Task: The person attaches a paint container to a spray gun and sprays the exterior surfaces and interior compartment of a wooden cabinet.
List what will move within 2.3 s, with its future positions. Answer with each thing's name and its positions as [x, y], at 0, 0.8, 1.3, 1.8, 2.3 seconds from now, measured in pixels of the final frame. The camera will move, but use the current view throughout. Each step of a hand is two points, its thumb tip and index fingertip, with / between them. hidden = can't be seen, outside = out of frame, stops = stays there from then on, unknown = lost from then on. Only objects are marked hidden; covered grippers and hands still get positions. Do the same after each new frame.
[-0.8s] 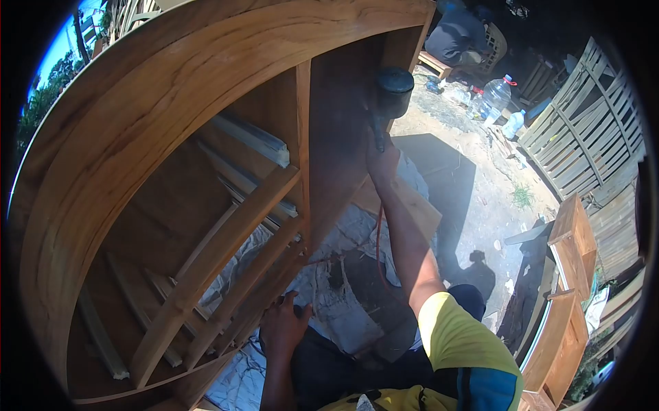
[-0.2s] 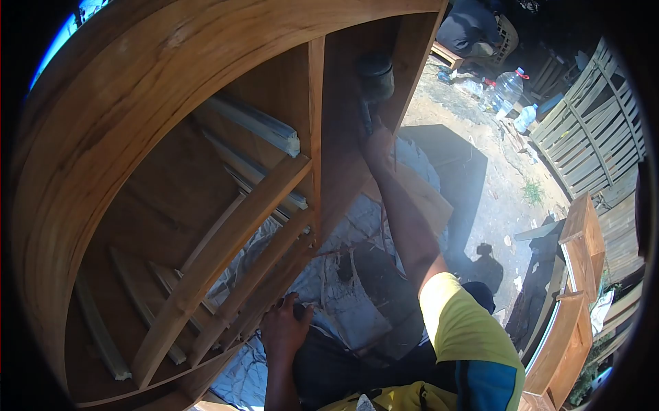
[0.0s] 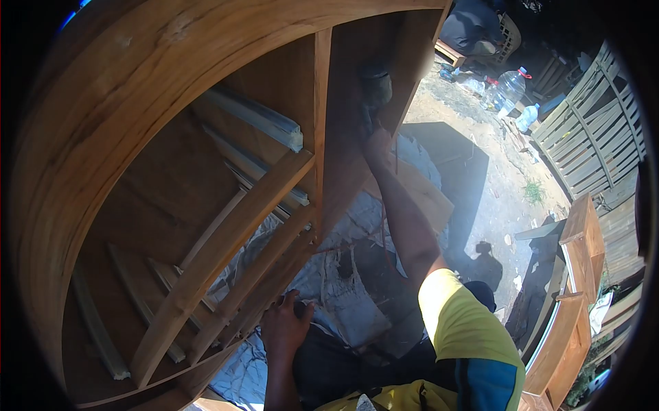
spray gun with black paint cup: [373, 99] [422, 108] [476, 71] [425, 173] [426, 170]
red air hose: [387, 229] [398, 249] [433, 234] [415, 274] hidden
left hand: [311, 306]/[295, 294] [314, 296]/[300, 284] [317, 288]/[304, 276] [345, 279]/[331, 270] [368, 301]/[354, 296]
right hand: [361, 125]/[370, 123] [399, 132]/[405, 145] [449, 97]/[451, 107] [412, 188]/[413, 190] [420, 184]/[419, 190]

